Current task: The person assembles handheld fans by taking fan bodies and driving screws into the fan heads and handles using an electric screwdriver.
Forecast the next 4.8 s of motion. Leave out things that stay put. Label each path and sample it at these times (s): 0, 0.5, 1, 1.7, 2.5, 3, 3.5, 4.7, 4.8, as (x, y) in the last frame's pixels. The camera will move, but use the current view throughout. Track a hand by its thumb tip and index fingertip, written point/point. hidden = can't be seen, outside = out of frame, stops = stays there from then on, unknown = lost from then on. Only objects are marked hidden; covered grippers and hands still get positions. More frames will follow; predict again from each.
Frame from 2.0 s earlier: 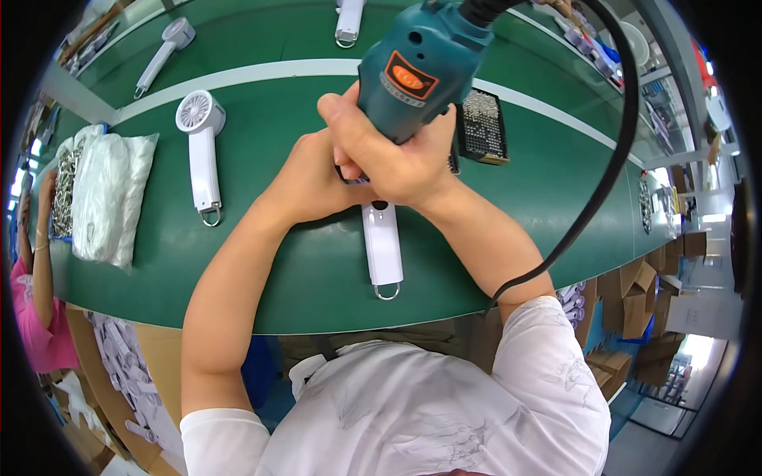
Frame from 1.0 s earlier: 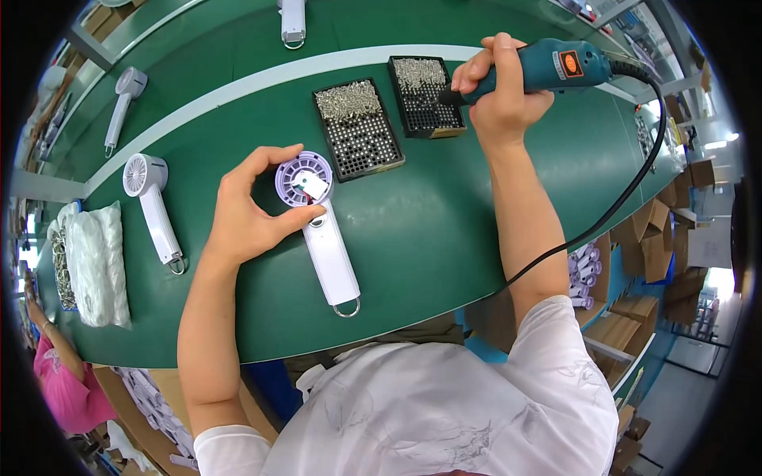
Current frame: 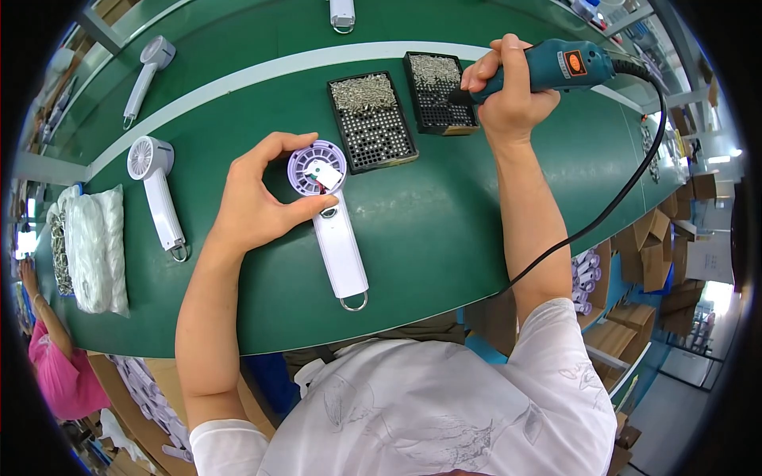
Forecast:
teal electric screwdriver: (536, 71) (527, 54) (478, 53) (381, 55) (489, 75) (467, 89) (431, 78) (462, 55) (454, 60)
white and lilac handheld fan: (335, 224) (342, 217) (365, 211) (376, 213) (362, 211) (351, 215) (352, 214) (359, 208) (361, 210)
left hand: (329, 200)/(312, 144) (332, 200)/(316, 142) (338, 197)/(320, 140) (341, 200)/(319, 145) (339, 198)/(320, 148) (336, 199)/(315, 144) (337, 198)/(315, 144) (334, 198)/(321, 163) (334, 201)/(321, 166)
right hand: (505, 40)/(494, 42) (496, 22)/(488, 31) outside (300, 57)/(299, 66) (447, 37)/(413, 46) (412, 64)/(397, 70) (365, 68)/(366, 82) (399, 14)/(377, 33) (384, 24)/(370, 43)

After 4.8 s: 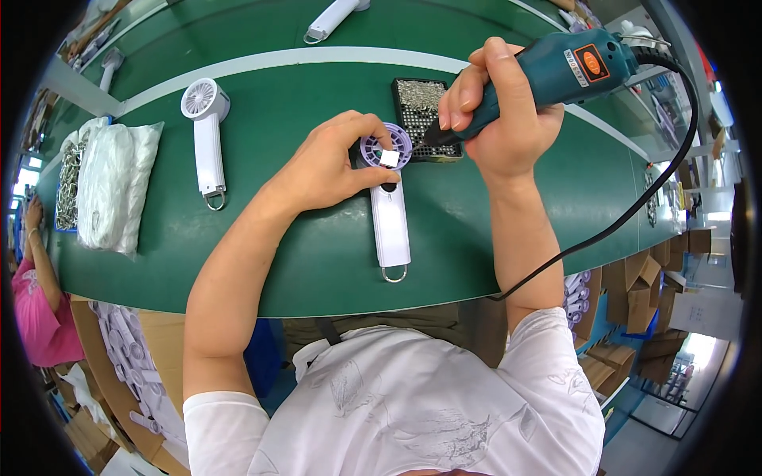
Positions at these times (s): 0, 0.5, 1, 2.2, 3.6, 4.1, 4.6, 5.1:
teal electric screwdriver: (533, 83) (487, 69) (493, 86) (435, 218) (656, 205) (505, 91) (469, 96) (485, 120)
white and lilac handheld fan: (388, 201) (400, 197) (430, 164) (397, 146) (615, 165) stops
white and lilac handheld fan: (336, 13) (336, 13) (336, 13) (336, 13) outside (379, 27) (322, 55) (389, 48)
left hand: (386, 178)/(382, 145) (392, 169)/(384, 138) (410, 171)/(400, 141) (390, 178)/(388, 110) (449, 20)/(432, 19) (464, 50)/(445, 40) (399, 92)/(398, 85) (434, 91)/(428, 100)
right hand: (495, 45)/(479, 54) (419, 67)/(424, 71) (454, 72)/(453, 66) (434, 234)/(454, 215) (641, 180)/(645, 177) (465, 92)/(470, 70) (414, 94)/(418, 96) (441, 114)/(446, 105)

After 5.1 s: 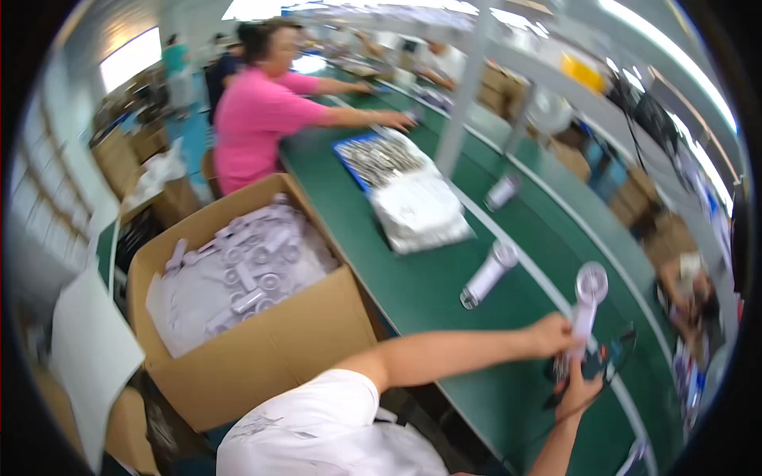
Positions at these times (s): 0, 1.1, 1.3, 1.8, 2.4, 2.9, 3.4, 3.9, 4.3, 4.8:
teal electric screwdriver: (589, 367) (612, 353) (610, 352) (610, 350) (611, 359) (603, 358) (600, 364) (598, 354) (615, 369) (561, 374)
white and lilac handheld fan: (585, 312) (561, 320) (560, 320) (559, 321) (556, 326) (556, 325) (553, 328) (552, 326) (556, 308) (539, 362)
left hand: (581, 341)/(573, 345) (548, 336)/(534, 342) (548, 338)/(535, 343) (548, 339)/(534, 344) (547, 345)/(534, 350) (548, 345)/(535, 351) (551, 352)/(538, 354) (551, 346)/(540, 348) (549, 334)/(534, 331) (484, 364)/(504, 352)
right hand: (576, 353)/(579, 352) (612, 337)/(601, 335) (610, 337)/(600, 335) (597, 332)/(594, 333) (619, 343)/(609, 343) (603, 342)/(596, 343) (593, 346)/(586, 354) (588, 336)/(583, 343) (607, 351)/(604, 351) (551, 363)/(546, 363)

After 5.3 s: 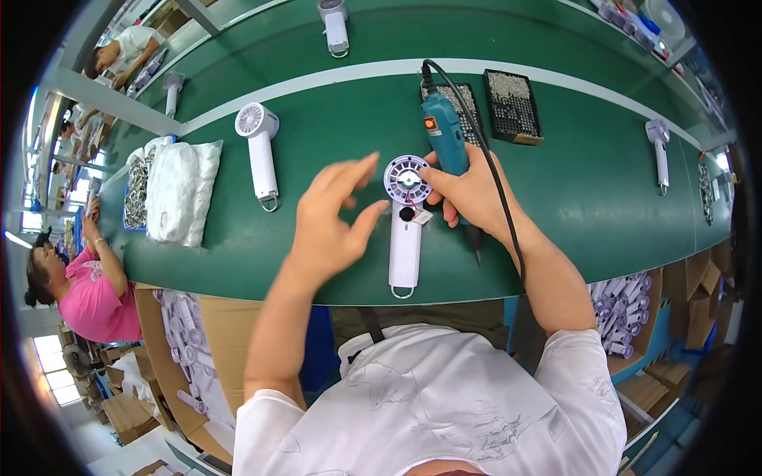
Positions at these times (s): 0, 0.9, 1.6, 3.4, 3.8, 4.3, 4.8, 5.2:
teal electric screwdriver: (450, 157) (563, 84) (516, 82) (517, 93) (482, 102) (469, 97) (420, 90) (533, 91)
white and lilac handheld fan: (406, 224) (412, 215) (420, 213) stops
left hand: (384, 208)/(382, 161) (407, 199)/(423, 148) (414, 195)/(419, 144) (412, 196)/(424, 144) (414, 196)/(424, 144) (415, 196)/(425, 146) (414, 191)/(406, 160) (413, 194)/(425, 144)
right hand: (425, 173)/(432, 166) (539, 47)/(516, 60) (476, 61)/(475, 71) (514, 49)/(486, 54) (456, 64)/(441, 75) (423, 80)/(410, 91) (351, 122)/(364, 125) (496, 71)/(467, 72)

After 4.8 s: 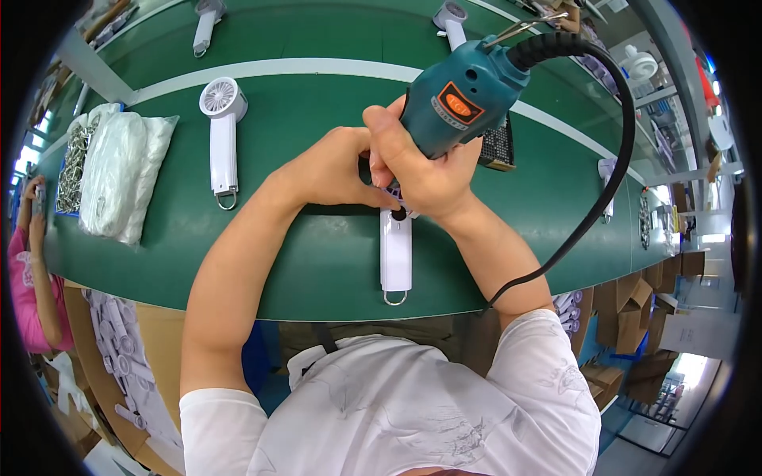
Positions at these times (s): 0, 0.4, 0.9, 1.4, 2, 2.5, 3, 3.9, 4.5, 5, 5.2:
teal electric screwdriver: (450, 107) (567, 142) (576, 139) (576, 141) (569, 136) (562, 117) (578, 126) (510, 112) (484, 97) (555, 123) (550, 123)
white and lilac handheld fan: (396, 228) (394, 225) (391, 225) (391, 227) (392, 226) (391, 226) (396, 224) (396, 220) (411, 222) (399, 227) (396, 226)
left hand: (387, 202)/(384, 169) (388, 205)/(407, 155) (384, 211)/(400, 157) (381, 212)/(398, 157) (381, 212)/(400, 157) (383, 209)/(400, 156) (391, 205)/(405, 151) (397, 205)/(404, 156) (410, 207)/(409, 159) (396, 205)/(402, 155) (392, 208)/(401, 159)
right hand: (366, 122)/(378, 129) (539, 115)/(512, 106) (569, 109)/(557, 111) (566, 107)/(553, 111) (561, 105)/(550, 109) (542, 88)/(535, 95) (587, 87)/(557, 82) (478, 78)/(465, 82) (433, 84)/(440, 87) (517, 88)/(500, 90) (528, 93)/(518, 95)

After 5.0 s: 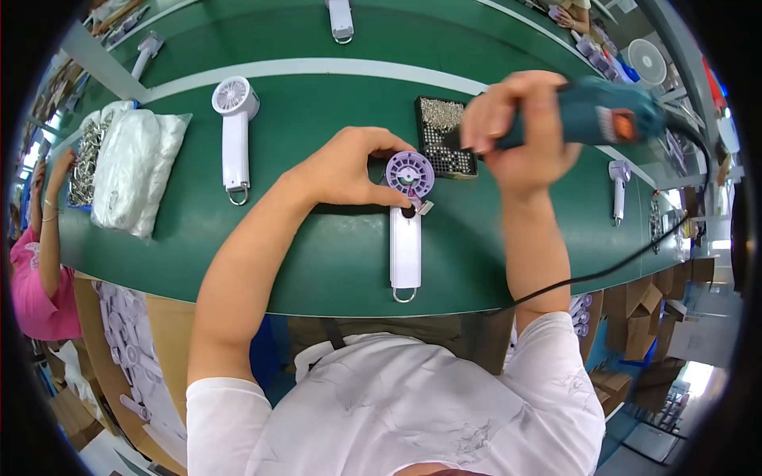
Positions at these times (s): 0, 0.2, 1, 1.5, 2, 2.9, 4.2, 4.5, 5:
teal electric screwdriver: (560, 119) (556, 120) (533, 110) (532, 110) (524, 106) (542, 132) (565, 150) (569, 129) (571, 110)
left hand: (404, 202)/(412, 153) (401, 205)/(410, 157) (400, 205)/(407, 156) (400, 204)/(408, 154) (400, 203)/(408, 154) (400, 203)/(410, 155) (396, 210)/(404, 163) (401, 218)/(399, 168) (403, 221)/(403, 168)
right hand: (521, 85)/(504, 87) (534, 90)/(524, 92) (498, 89)/(487, 92) (500, 87)/(496, 96) (476, 89)/(478, 99) (526, 100)/(508, 105) (600, 135)/(555, 132) (625, 96)/(593, 92) (565, 87)/(535, 85)

